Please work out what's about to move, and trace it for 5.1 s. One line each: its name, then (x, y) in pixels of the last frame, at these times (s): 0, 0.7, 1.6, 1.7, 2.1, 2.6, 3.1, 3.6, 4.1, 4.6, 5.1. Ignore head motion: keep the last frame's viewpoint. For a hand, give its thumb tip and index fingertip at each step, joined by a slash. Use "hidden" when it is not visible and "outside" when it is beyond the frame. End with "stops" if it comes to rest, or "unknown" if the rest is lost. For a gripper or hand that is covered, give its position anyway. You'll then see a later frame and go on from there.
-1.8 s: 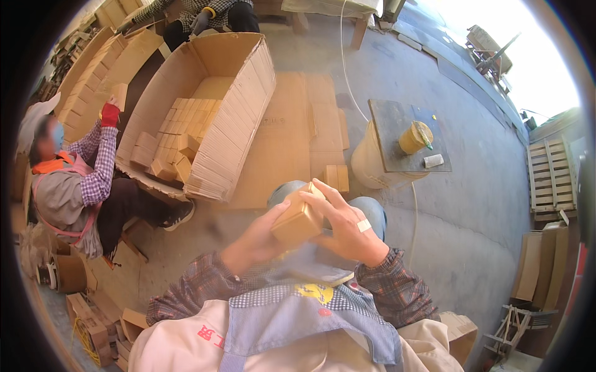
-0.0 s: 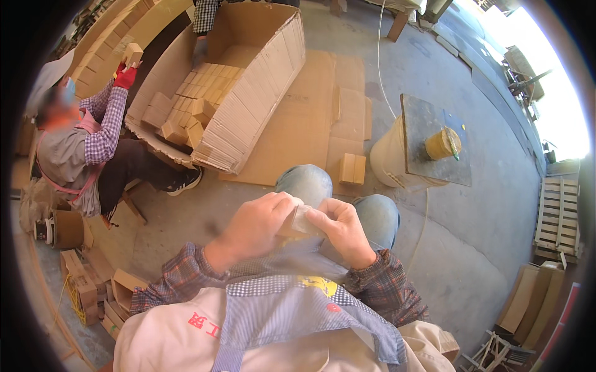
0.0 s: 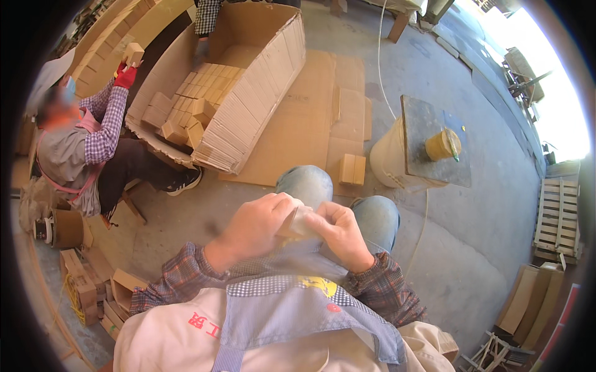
putty-stained utility knife: (453, 146) (453, 146) (449, 141) (451, 140) (346, 187) (333, 196) (333, 197) (332, 201) (331, 205) (423, 158) (448, 142)
gray sanding sponge: (304, 221) (324, 236) hidden hidden hidden hidden hidden hidden hidden hidden hidden
right hand: (304, 217)/(311, 228) (317, 227)/(328, 239) (450, 145)/(455, 148) (449, 142)/(454, 145) (351, 218)/(342, 209) (339, 224)/(332, 216) (334, 222)/(329, 213) (336, 222)/(330, 214) (335, 224)/(330, 215) (427, 169)/(423, 164) (414, 173)/(420, 175)

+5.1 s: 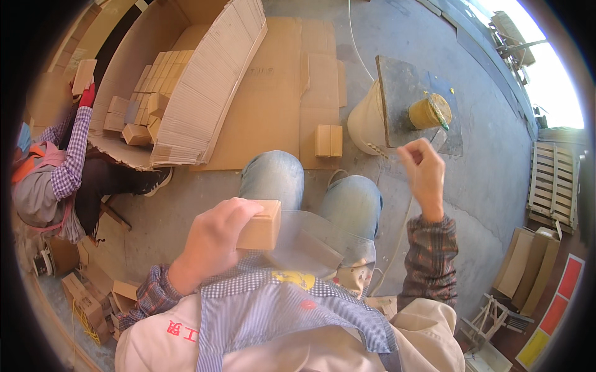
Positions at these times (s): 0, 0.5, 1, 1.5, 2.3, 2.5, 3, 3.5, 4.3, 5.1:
wooden block: (259, 224) (257, 229) (258, 231) (245, 233) (264, 218) (288, 218) (258, 205) stops
putty-stained utility knife: (437, 112) (437, 112) (437, 112) (437, 112) (437, 112) (437, 112) (438, 108) (392, 132) (298, 222) (297, 222)
left hand: (249, 238)/(259, 211) (249, 242)/(255, 222) (251, 242)/(258, 225) (244, 251)/(247, 238) (253, 203)/(255, 178) (286, 199)/(285, 177) (252, 188)/(257, 177) (254, 187)/(262, 182) stops
right hand: (399, 150)/(406, 152) (298, 274)/(310, 255) (279, 273)/(288, 258) (280, 276)/(289, 258) (276, 255)/(290, 216) (287, 180)/(316, 154) (441, 105)/(445, 105) (393, 139)/(396, 134) (294, 229)/(289, 217) (298, 229)/(291, 219)

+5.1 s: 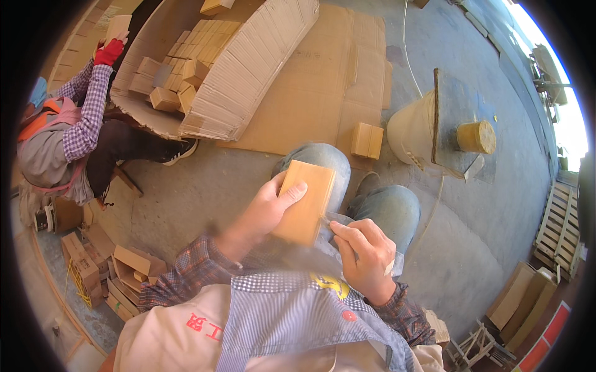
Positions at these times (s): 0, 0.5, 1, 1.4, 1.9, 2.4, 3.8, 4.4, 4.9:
putty-stained utility knife: (339, 229) (355, 233) (335, 229) (344, 223) (340, 227) (349, 229) (335, 236) (335, 246) (333, 245)
right hand: (341, 237)/(337, 227) (356, 240)/(348, 232) (333, 238)/(331, 229) (344, 229)/(342, 220) (342, 233)/(336, 222) (344, 233)/(337, 223) (336, 241)/(331, 230) (333, 251)/(329, 245) (328, 251)/(325, 242)

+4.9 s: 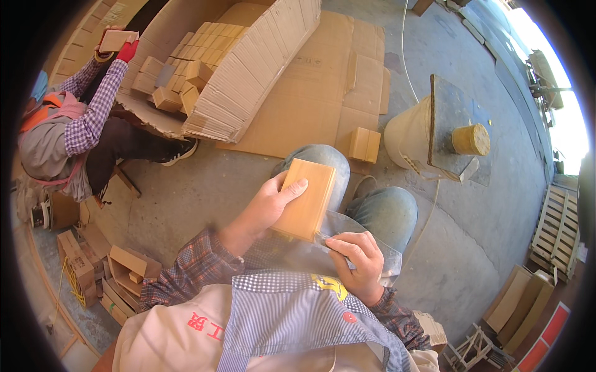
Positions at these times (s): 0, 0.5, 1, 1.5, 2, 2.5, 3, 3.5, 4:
putty-stained utility knife: (336, 244) (341, 236) (334, 248) (338, 243) (337, 239) (337, 251) (338, 256) (342, 247) (344, 249)
right hand: (332, 249)/(329, 240) (338, 239)/(337, 230) (332, 250)/(330, 244) (331, 247)/(329, 238) (334, 242)/(334, 236) (335, 252)/(333, 247) (338, 258)/(335, 255) (338, 253)/(339, 251) (345, 258)/(341, 252)

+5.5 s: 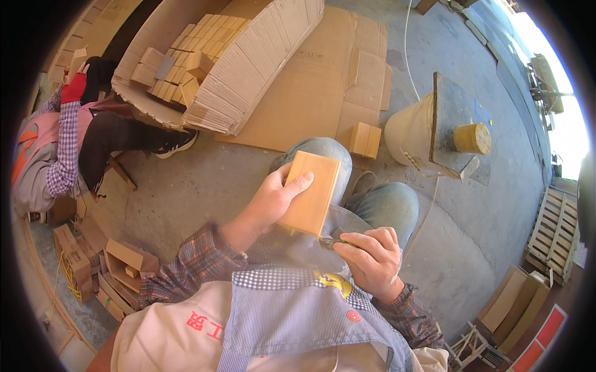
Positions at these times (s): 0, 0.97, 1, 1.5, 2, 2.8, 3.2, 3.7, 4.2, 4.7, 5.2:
wooden block: (308, 193) (312, 210) (312, 209) (311, 208) (311, 207) (310, 205) (309, 203) (310, 200) (309, 198) (307, 190) (298, 188)
putty-stained utility knife: (339, 244) (346, 275) (345, 274) (356, 235) (349, 253) (348, 261) (348, 266) (352, 265) (358, 265) (489, 147) (491, 155)
left hand: (309, 174)/(313, 170) (313, 192)/(314, 184) (313, 191)/(314, 184) unknown
right hand: (343, 255)/(339, 247) (351, 276)/(343, 270) (349, 274)/(342, 271) (356, 235)/(351, 225) (346, 250)/(344, 243) (342, 259)/(336, 252) (342, 262)/(339, 257) (348, 265)/(338, 259) (355, 269)/(347, 254) (489, 145)/(491, 143) (344, 262)/(353, 245)

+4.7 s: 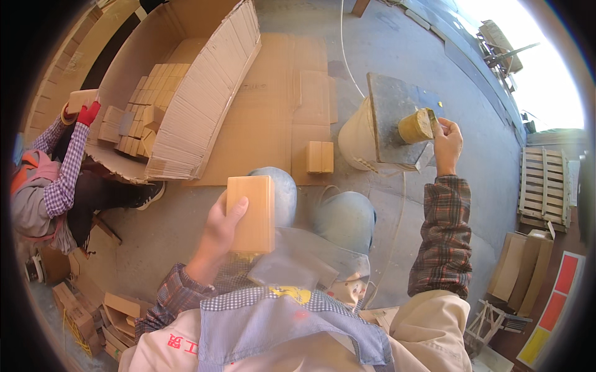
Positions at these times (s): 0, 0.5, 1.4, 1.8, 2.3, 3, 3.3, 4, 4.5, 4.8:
wooden block: (250, 214) (241, 214) (242, 213) (247, 216) (245, 214) (245, 215) (245, 216) (241, 213) (244, 213) (259, 184)
gray sanding sponge: (277, 271) (277, 271) (270, 236) (272, 233) (273, 252) (275, 219) (273, 217) (279, 256) (272, 212) (295, 254)
left hand: (243, 198)/(249, 190) (234, 197)/(238, 185) (233, 198)/(238, 184) (240, 202)/(233, 180) (239, 199)/(238, 183) (241, 203)/(228, 182) (240, 204)/(225, 181) (231, 198)/(234, 187) (235, 199)/(233, 184) (246, 172)/(242, 150)
right hand: (436, 123)/(439, 120) (301, 275)/(309, 257) (263, 237)/(266, 229) (262, 229)/(265, 224) (268, 237)/(272, 239) (267, 217)/(270, 218) (265, 215)/(266, 219) (268, 245)/(273, 245) (262, 209)/(266, 211) (278, 244)/(283, 231)

